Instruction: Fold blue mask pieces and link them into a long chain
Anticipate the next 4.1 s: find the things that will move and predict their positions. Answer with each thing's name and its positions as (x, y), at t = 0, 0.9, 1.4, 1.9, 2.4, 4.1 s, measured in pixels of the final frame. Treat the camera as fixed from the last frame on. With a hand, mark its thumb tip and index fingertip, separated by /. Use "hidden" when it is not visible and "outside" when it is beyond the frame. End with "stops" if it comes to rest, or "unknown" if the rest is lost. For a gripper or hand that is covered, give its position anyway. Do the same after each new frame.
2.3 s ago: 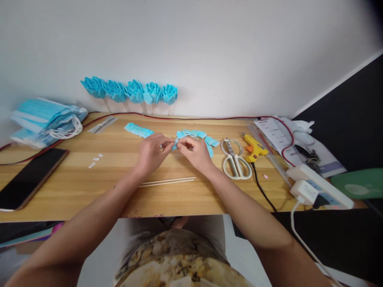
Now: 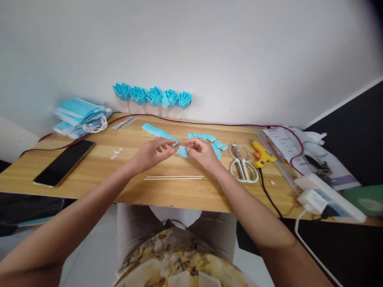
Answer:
folded blue mask piece: (183, 151) (194, 140) (184, 151) (179, 147) stops
left hand: (175, 150)/(177, 145) (170, 142)/(171, 145) (164, 148)/(171, 144) unknown
right hand: (186, 149)/(182, 144) (199, 139)/(197, 141) (187, 147)/(187, 150) (182, 142)/(181, 146) (180, 141)/(179, 144) (187, 140)/(178, 143)

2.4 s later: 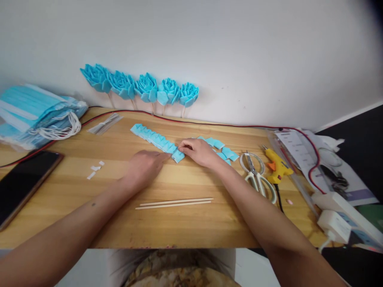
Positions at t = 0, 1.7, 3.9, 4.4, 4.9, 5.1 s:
right hand: (180, 148)/(179, 152) (189, 147)/(177, 151) unknown

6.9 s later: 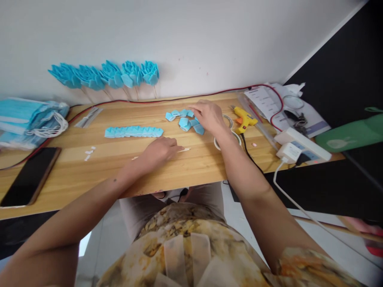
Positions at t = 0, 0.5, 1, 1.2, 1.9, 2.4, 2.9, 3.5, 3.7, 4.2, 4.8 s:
chain of folded blue mask pieces: (133, 132) (133, 132) (133, 132) (133, 132) (133, 132) (133, 132) (133, 132) (131, 125) (139, 123) (146, 119) (145, 113)
left hand: (177, 151)/(183, 150) (181, 154)/(184, 151) (180, 154)/(183, 151) (179, 154)/(183, 151) (179, 154)/(183, 152) (181, 156)/(183, 154) (139, 109)/(145, 120) (171, 138)/(175, 145) (164, 127)/(169, 130) (158, 124)/(157, 127) (154, 119)/(166, 127)
right hand: (193, 110)/(186, 108) (185, 114)/(175, 114) (202, 111)/(192, 110) (212, 109)/(201, 110) (203, 118)/(195, 123) (186, 124)/(182, 127) (166, 123)/(164, 127) (158, 118)/(158, 118) (163, 114)/(164, 111) (166, 119)/(164, 116) (164, 121)/(161, 112)

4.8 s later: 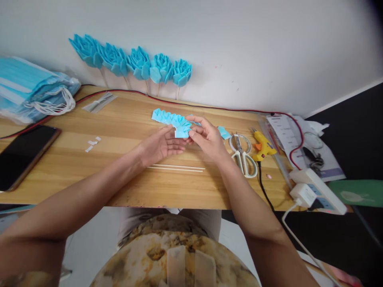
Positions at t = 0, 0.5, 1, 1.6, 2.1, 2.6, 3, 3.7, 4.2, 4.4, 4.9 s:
chain of folded blue mask pieces: (172, 120) (172, 124) (168, 121) (177, 127) (178, 128) (178, 128) (178, 128) (177, 130) (179, 130) (179, 128) (182, 131)
left hand: (174, 125)/(185, 136) (176, 130)/(176, 132) (176, 129)/(169, 134) (179, 135)/(174, 140) (179, 132)/(175, 141) (178, 133)/(175, 141) (173, 116)/(178, 131) (182, 132)/(183, 131) (179, 136)/(181, 130) (179, 135)/(181, 128) (179, 131)/(182, 128)
right hand: (188, 132)/(185, 120) (185, 137)/(181, 119) (202, 117)/(189, 117) (184, 132)/(191, 142) (186, 129)/(190, 140) (185, 131)/(192, 141) (183, 133)/(187, 142) (181, 135)/(185, 139) (182, 134)/(189, 142) stops

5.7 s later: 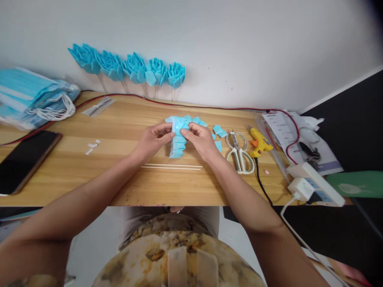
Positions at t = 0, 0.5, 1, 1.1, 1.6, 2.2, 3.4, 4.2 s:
chain of folded blue mask pieces: (178, 131) (176, 131) (175, 129) (175, 131) (178, 133) (183, 133) (186, 131) (183, 129)
thin wooden skewer: (173, 166) (173, 166) (173, 166) (173, 166) (173, 166) (173, 166) (160, 174) (161, 171)
thin wooden skewer: (171, 168) (171, 168) (171, 168) (171, 168) (171, 168) (171, 168) (157, 178) (158, 174)
left hand: (178, 135)/(180, 129) (175, 133)/(176, 127) (174, 130)/(177, 128) (176, 131)/(177, 129) (178, 135)/(180, 131) (174, 129)/(172, 135) (170, 167)/(171, 166) (182, 120)/(179, 128)
right hand: (180, 129)/(188, 137) (181, 129)/(187, 138) (178, 132)/(184, 140) (179, 131)/(186, 140) (181, 129)/(185, 137) (188, 124)/(192, 134) (192, 120)/(193, 129) (191, 121)/(193, 133)

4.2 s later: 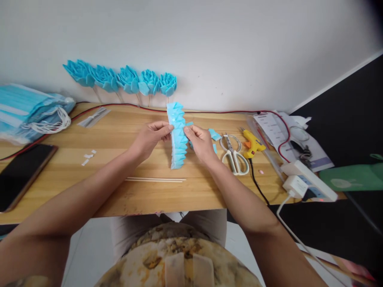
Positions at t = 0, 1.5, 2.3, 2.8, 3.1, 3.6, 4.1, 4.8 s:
chain of folded blue mask pieces: (177, 136) (179, 148) (178, 152) (178, 154) (178, 157) (178, 156) (176, 148) (177, 142)
left hand: (175, 127)/(172, 134) (176, 134)/(170, 143) (175, 133)/(173, 139) (177, 135)/(173, 141) (178, 137)/(174, 142) (176, 135)/(171, 141) (168, 124)/(165, 132) (173, 130)/(171, 139)
right hand: (184, 127)/(187, 138) (181, 131)/(185, 139) (180, 129)/(184, 137) (178, 130)/(178, 133) (177, 131)/(180, 138) (182, 127)/(181, 136) (185, 125)/(178, 138) (180, 131)/(180, 139)

